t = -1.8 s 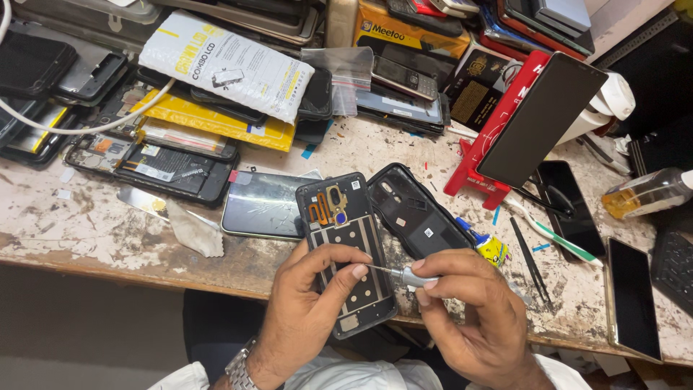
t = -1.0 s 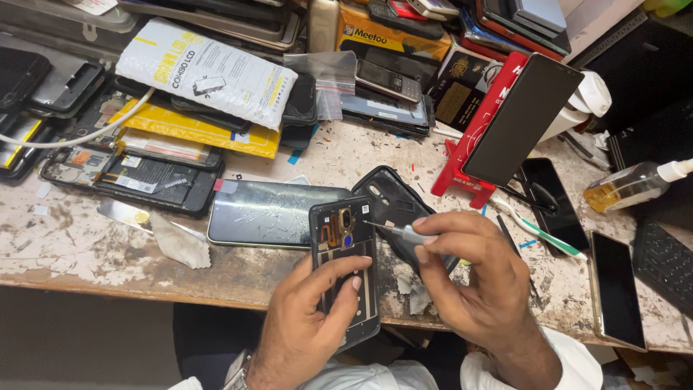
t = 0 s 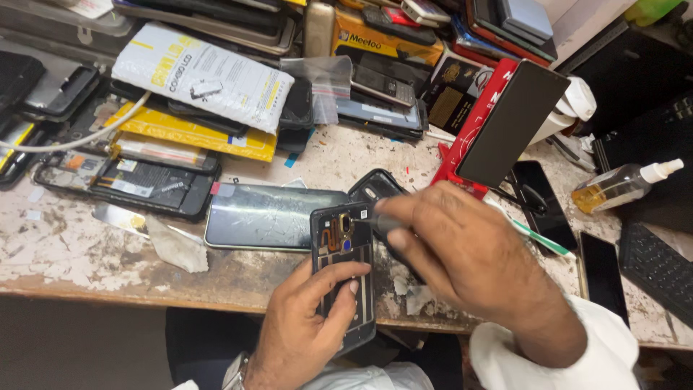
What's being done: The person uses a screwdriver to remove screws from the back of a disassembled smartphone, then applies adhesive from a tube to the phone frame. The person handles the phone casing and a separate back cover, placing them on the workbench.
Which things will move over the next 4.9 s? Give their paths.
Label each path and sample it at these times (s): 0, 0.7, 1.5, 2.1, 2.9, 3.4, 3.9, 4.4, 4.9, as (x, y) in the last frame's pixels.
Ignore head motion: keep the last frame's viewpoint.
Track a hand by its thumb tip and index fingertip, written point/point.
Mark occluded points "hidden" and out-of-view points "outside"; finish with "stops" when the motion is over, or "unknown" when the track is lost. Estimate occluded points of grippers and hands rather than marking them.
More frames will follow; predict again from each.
disassembled smartphone: (343, 275) (344, 278) (332, 284) (313, 275) (303, 277) (313, 273) (317, 272) (271, 282) (325, 278)
small gray screwdriver: (384, 224) (374, 223) (466, 243) (504, 251) (492, 255) (502, 253) stops
black phone case: (379, 191) (379, 191) (379, 191) (379, 191) (379, 191) (379, 191) (379, 191) (379, 191) (407, 226)
left hand: (350, 289)/(363, 268) (350, 289)/(362, 269) (338, 294)/(348, 274) (321, 293)/(325, 269) (309, 288)/(312, 266) (315, 281)/(322, 260) (322, 278)/(328, 258) (257, 272)/(259, 262) (327, 278)/(335, 268)
right hand: (395, 240)/(387, 208) (390, 239)/(381, 215) (375, 246)/(365, 214) (492, 254)/(504, 248) (489, 259)/(496, 255) (395, 215)/(396, 202) (392, 234)/(387, 224) (385, 234)/(386, 222) (422, 223)/(424, 212)

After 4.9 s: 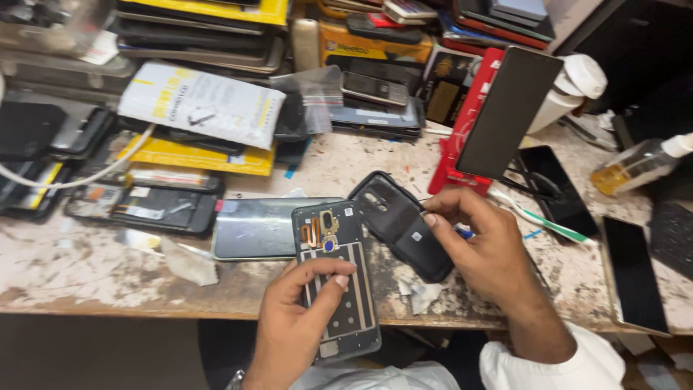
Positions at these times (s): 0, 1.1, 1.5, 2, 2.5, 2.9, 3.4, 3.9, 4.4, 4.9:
left hand: (339, 282)/(346, 272) (359, 288)/(357, 279) (355, 290)/(356, 272) (356, 286)/(355, 283) (357, 283)/(354, 283) (358, 283)/(356, 282) (362, 285)/(360, 281) (365, 287)/(365, 282) (366, 288)/(362, 282) (357, 288)/(357, 283)
right hand: (430, 221)/(431, 209) (408, 272)/(405, 266) (378, 294)/(379, 279) (394, 281)/(387, 262) (407, 271)/(405, 258) (410, 274)/(408, 265) (386, 284)/(387, 269) (382, 282)/(369, 252) (375, 280)/(365, 260) (375, 283)/(364, 258)

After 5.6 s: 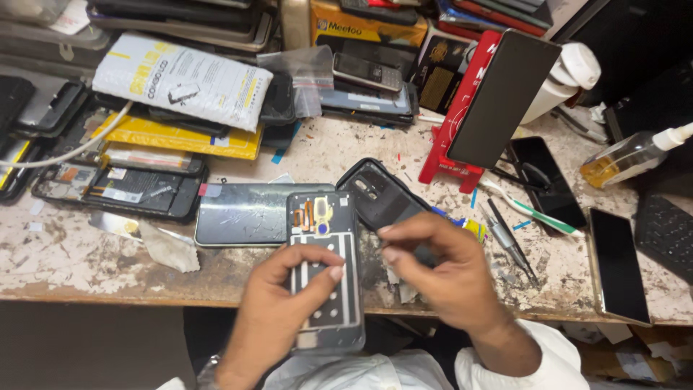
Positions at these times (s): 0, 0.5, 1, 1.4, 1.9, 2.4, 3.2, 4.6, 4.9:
disassembled smartphone: (325, 271) (356, 325) (359, 335) (359, 337) (358, 327) (344, 279) (302, 262) (298, 263) (299, 244)
black phone case: (387, 204) (387, 204) (387, 204) (387, 204) (387, 204) (387, 204) (389, 213) (384, 206) (422, 207)
blue-purple phone back cover with dark inner side: (387, 206) (387, 206) (387, 206) (387, 206) (387, 206) (387, 206) (389, 214) hidden (422, 210)
small SIM tray with card: (383, 244) (405, 277) (392, 278) hidden hidden hidden hidden hidden hidden
left hand: (335, 276)/(338, 267) (324, 339)/(334, 328) (332, 343)/(342, 328) (334, 340)/(346, 324) (334, 342)/(341, 327) (341, 317)/(357, 303) (307, 267)/(305, 254) (304, 272)/(299, 254) (309, 246)/(316, 232)
right hand: (392, 255)/(389, 235) (414, 287)/(428, 272) (410, 307)/(411, 295) (408, 305)/(403, 295) (407, 313)/(398, 287) (378, 312)/(368, 279) (410, 202)/(424, 199) (382, 259)/(378, 189) (450, 208)/(398, 174)

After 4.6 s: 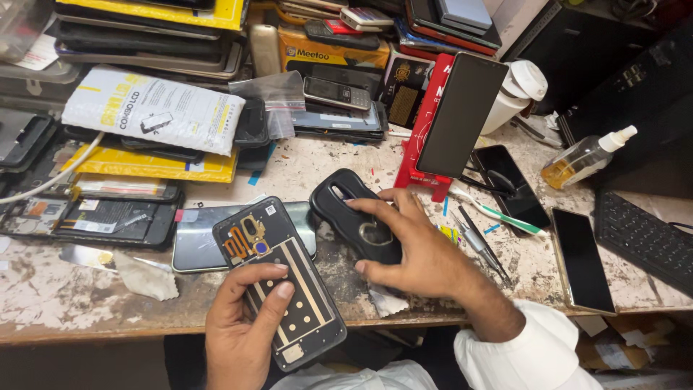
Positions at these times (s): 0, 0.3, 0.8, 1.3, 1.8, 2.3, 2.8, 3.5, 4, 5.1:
disassembled smartphone: (280, 283) (281, 263) (304, 252) (297, 260) (269, 273) (272, 266) (277, 279) (313, 274) (323, 274) (293, 287)
black phone case: (360, 220) (394, 218) (402, 250) (398, 223) (357, 210) (381, 213) stops
blue-purple phone back cover with dark inner side: hidden (393, 223) (381, 273) (336, 285) (319, 285) (318, 262) (369, 221) stops
yellow adhesive tube with blue cap: (448, 234) (448, 234) (448, 234) (448, 234) (448, 234) (448, 234) (448, 234) (467, 229) (373, 275) (340, 307)
left hand: (287, 291)/(281, 273) (291, 264)/(297, 250) (328, 252)/(325, 249) (314, 255)/(309, 269) (284, 269)/(287, 278) (282, 265)/(286, 281) (276, 284)/(261, 246) (317, 282)/(304, 237) (333, 278)/(332, 272) (281, 298)/(291, 287)
right hand: (364, 272)/(355, 203) (424, 218)/(373, 188) (427, 236)/(376, 214) (401, 215)/(379, 189) (354, 230)/(357, 187) (341, 326)/(340, 252) (377, 262)/(388, 222) (462, 236)/(469, 215) (397, 287)/(386, 270) (360, 302)/(335, 262)

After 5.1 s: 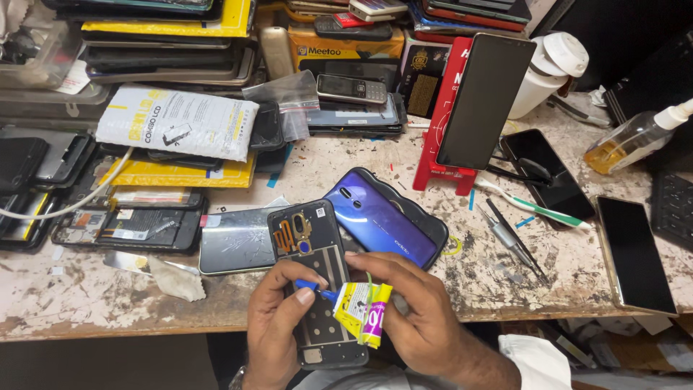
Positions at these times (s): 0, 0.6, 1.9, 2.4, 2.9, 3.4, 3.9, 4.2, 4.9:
disassembled smartphone: (317, 285) (316, 283) (316, 282) (316, 285) (314, 284) (329, 312) (334, 347) (340, 347) (346, 345)
yellow adhesive tube with blue cap: (357, 309) (356, 308) (356, 309) (355, 315) (353, 313) (288, 324) (302, 333) (304, 336) (318, 331)
left hand: (307, 295)/(316, 285) (305, 295)/(315, 284) (304, 295)/(315, 283) (303, 300)/(313, 287) (300, 299)/(311, 286) (290, 284)/(317, 299) (311, 294)/(336, 311) (314, 294)/(338, 315) (328, 293)/(347, 310)
right hand: (384, 300)/(357, 260) (387, 301)/(357, 270) (383, 297)/(360, 269) (376, 307)/(361, 271) (374, 308)/(358, 270) (363, 293)/(358, 255) (365, 315)/(363, 300) (371, 320)/(373, 309) (387, 313)/(382, 307)

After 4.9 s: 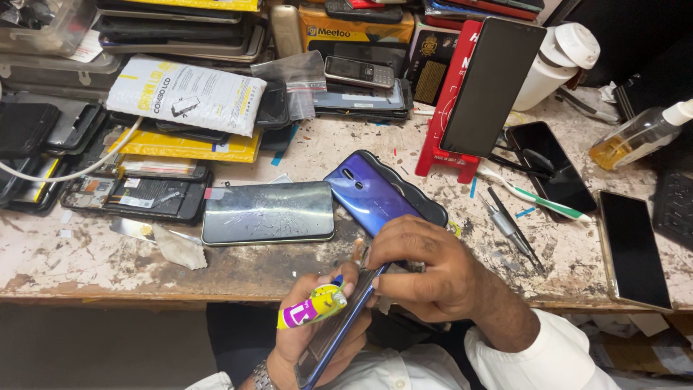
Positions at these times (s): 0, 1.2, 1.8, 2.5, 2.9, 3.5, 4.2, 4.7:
disassembled smartphone: (341, 323) (348, 268) (345, 256) (343, 263) (324, 264) (323, 276) (364, 222) (394, 233)
yellow adhesive tube with blue cap: (314, 307) (381, 287) (400, 267) (476, 232) (486, 237) (490, 242) stops
left hand: (326, 274)/(344, 291) (331, 265)/(342, 260) (350, 264)/(355, 251) (347, 267)/(343, 253) (306, 250)/(320, 231) (312, 260)/(320, 236) (381, 265)/(398, 206) (409, 314)/(388, 245)
right hand: (383, 294)/(379, 286) (463, 275)/(453, 250) (392, 306)/(399, 251) (465, 265)/(491, 221) (464, 261)/(497, 234) (502, 250)/(539, 230) (349, 326)/(384, 230) (423, 320)/(402, 227)

